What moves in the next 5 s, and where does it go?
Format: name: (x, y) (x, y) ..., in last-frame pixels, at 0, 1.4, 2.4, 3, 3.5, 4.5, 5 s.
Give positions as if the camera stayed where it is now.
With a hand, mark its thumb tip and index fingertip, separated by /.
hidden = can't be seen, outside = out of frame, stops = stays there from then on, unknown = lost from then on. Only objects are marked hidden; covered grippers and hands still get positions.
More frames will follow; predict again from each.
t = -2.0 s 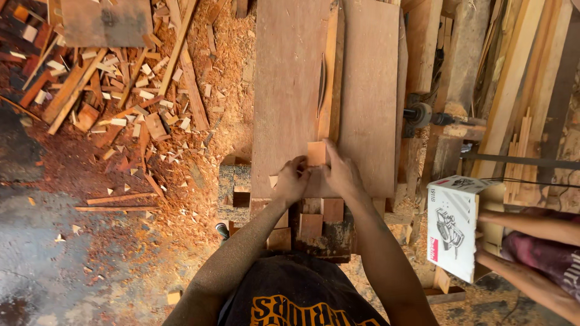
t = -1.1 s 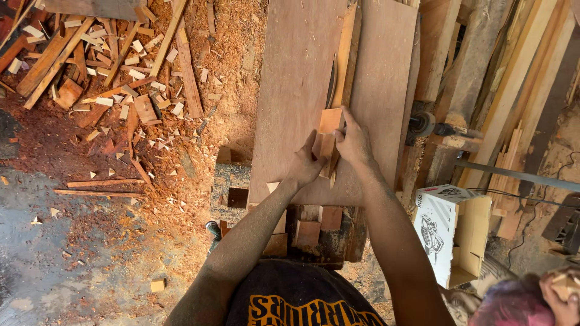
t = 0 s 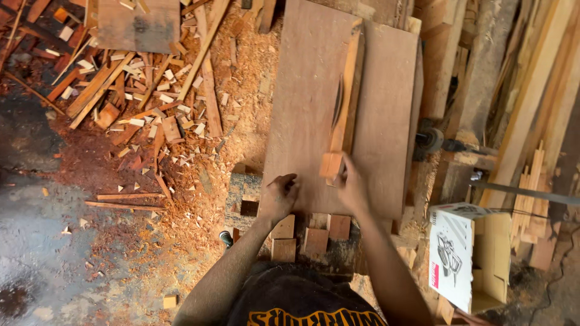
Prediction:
reddish wooden block: (331, 165) (332, 169) (340, 114) (333, 185) (354, 191) (334, 162) (335, 127)
small reddish wood offcut: hidden hidden hidden (324, 179) (286, 146) hidden hidden
left hand: (300, 185)/(297, 175) (324, 190)/(322, 175) (305, 178)/(294, 159) (321, 188)/(316, 181) (295, 159)/(292, 150) (333, 191)/(327, 169) (337, 182)/(331, 156)
right hand: (337, 175)/(345, 149) (337, 180)/(345, 153) (348, 122)/(352, 99) (334, 200)/(344, 173) (347, 206)/(366, 190) (338, 173)/(346, 149) (339, 135)/(349, 111)

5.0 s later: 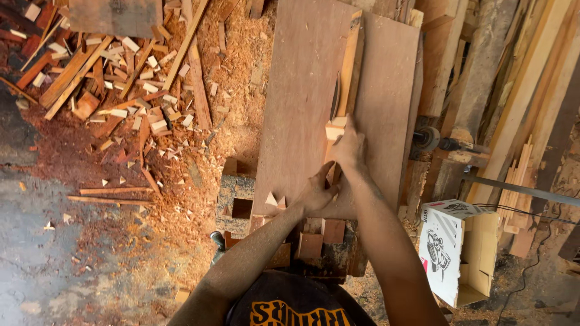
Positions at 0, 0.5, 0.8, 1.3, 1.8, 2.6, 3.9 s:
reddish wooden block: (335, 129) (330, 167) (328, 195) (338, 211) (363, 213) (332, 216) (343, 136)
left hand: (336, 186)/(330, 158) (307, 198)/(304, 186) (320, 199)/(315, 195) (332, 213)/(324, 207) (324, 218)/(324, 211) (326, 202)/(331, 198) (296, 208)/(293, 193)
right hand: (339, 138)/(350, 113) (330, 176)/(344, 151) (330, 213)/(343, 188) (339, 227)/(356, 206) (361, 222)/(380, 207) (341, 229)/(344, 198) (344, 145)/(356, 120)

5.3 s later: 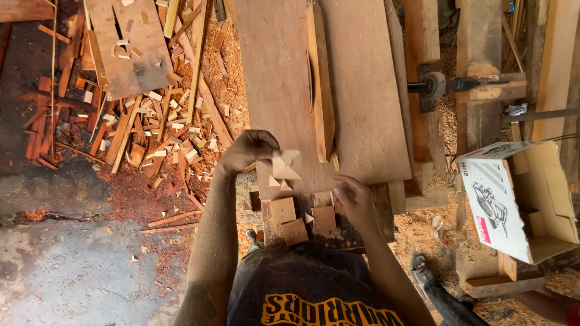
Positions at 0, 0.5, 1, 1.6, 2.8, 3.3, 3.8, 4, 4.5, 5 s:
reddish wooden block: (286, 165) (327, 197) (313, 195) (307, 119) (474, 198) hidden hidden hidden hidden hidden
reddish wooden block: (324, 219) (324, 219) (324, 219) (324, 219) (324, 219) (324, 219) (328, 226) (326, 222) (313, 189) (308, 146)
left hand: (276, 153)/(278, 150) (318, 199)/(321, 196) (305, 189)/(310, 187) (277, 180)/(276, 171) outside (309, 272)/(309, 251) (293, 224)/(287, 206) (313, 223)/(309, 209) (304, 189)/(306, 185) (313, 181)/(303, 157)
right hand: (335, 189)/(334, 176) (334, 204)/(337, 197) (324, 205)/(319, 175) (312, 130)/(315, 101) (473, 207)/(490, 206) (391, 213)/(395, 207) (322, 239)/(332, 209) (322, 238)/(330, 208) (320, 205)/(325, 174) (307, 159)/(316, 131)

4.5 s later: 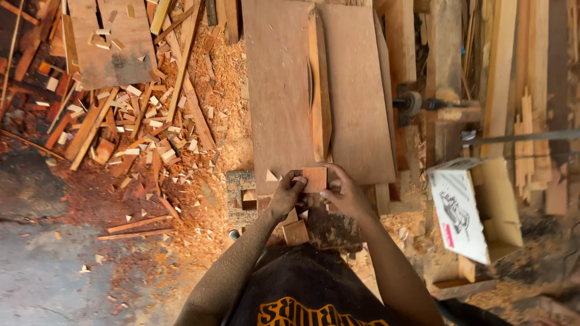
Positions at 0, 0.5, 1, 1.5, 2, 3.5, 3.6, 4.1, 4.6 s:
reddish wooden block: (314, 179) (311, 140) (309, 112) (312, 104) (328, 179) (312, 138) (313, 128) (312, 105) (316, 152)
left hand: (305, 179)/(306, 177) (313, 173)/(304, 151) (308, 158)/(296, 140) (291, 184)/(285, 173) (319, 183)/(311, 183) (315, 172)/(303, 149) (317, 163)/(302, 141) (298, 165)/(283, 147) (292, 172)/(286, 166)
right hand: (323, 192)/(327, 165) (311, 151)/(321, 126) (313, 121)/(319, 96) (311, 115)/(321, 93) (326, 192)/(340, 167) (318, 149)/(324, 122) (320, 140)/(324, 113) (319, 114)/(322, 90) (322, 161)/(322, 136)

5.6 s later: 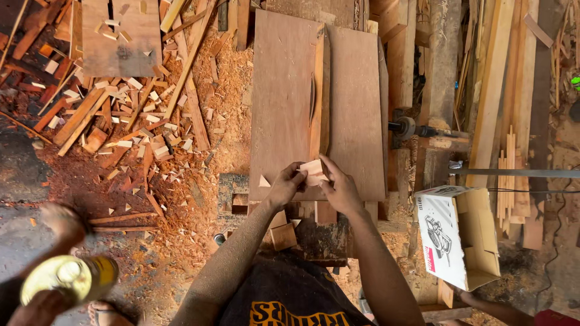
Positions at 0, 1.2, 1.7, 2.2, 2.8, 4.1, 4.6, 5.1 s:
reddish wooden block: (313, 172) (313, 109) (319, 155) (316, 187) (314, 147) (311, 186) (290, 92) (267, 132)
left hand: (306, 171)/(309, 168) (304, 171)/(300, 155) (297, 180)/(299, 178) (312, 179)/(318, 178) (303, 171)/(301, 165) (297, 180)/(299, 176) (281, 94)/(282, 96) (263, 133)/(266, 133)
right hand: (320, 182)/(326, 153) (318, 115)/(325, 93) (321, 163)/(330, 144) (324, 189)/(325, 165) (316, 156)/(325, 132) (319, 192)/(322, 167) (337, 213)/(341, 199) (336, 211)/(339, 198)

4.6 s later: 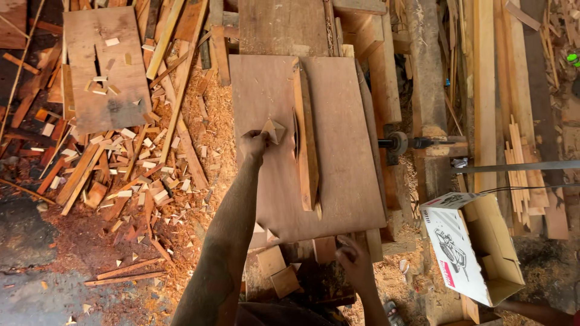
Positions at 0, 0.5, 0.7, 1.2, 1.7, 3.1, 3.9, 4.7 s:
reddish wooden block: (274, 130) (255, 175) (274, 144) (282, 246) (441, 260) hidden hidden hidden
yellowish wooden block: (271, 261) (271, 261) (271, 261) (271, 261) (271, 261) (305, 243) (305, 211) (301, 159)
left hand: (265, 134)/(266, 135) (251, 176)/(254, 176) (269, 148)/(269, 147) (280, 227)/(281, 230) (257, 266)/(253, 245) (298, 247)/(294, 242) (294, 228)/(289, 212) (301, 200)/(285, 179)
right hand: (337, 252)/(340, 236) (335, 250)/(337, 234) (339, 260)/(342, 243) (329, 262)/(331, 246) (445, 268)/(442, 265) (304, 259)/(309, 230) (310, 226)/(315, 196) (308, 170)/(312, 144)

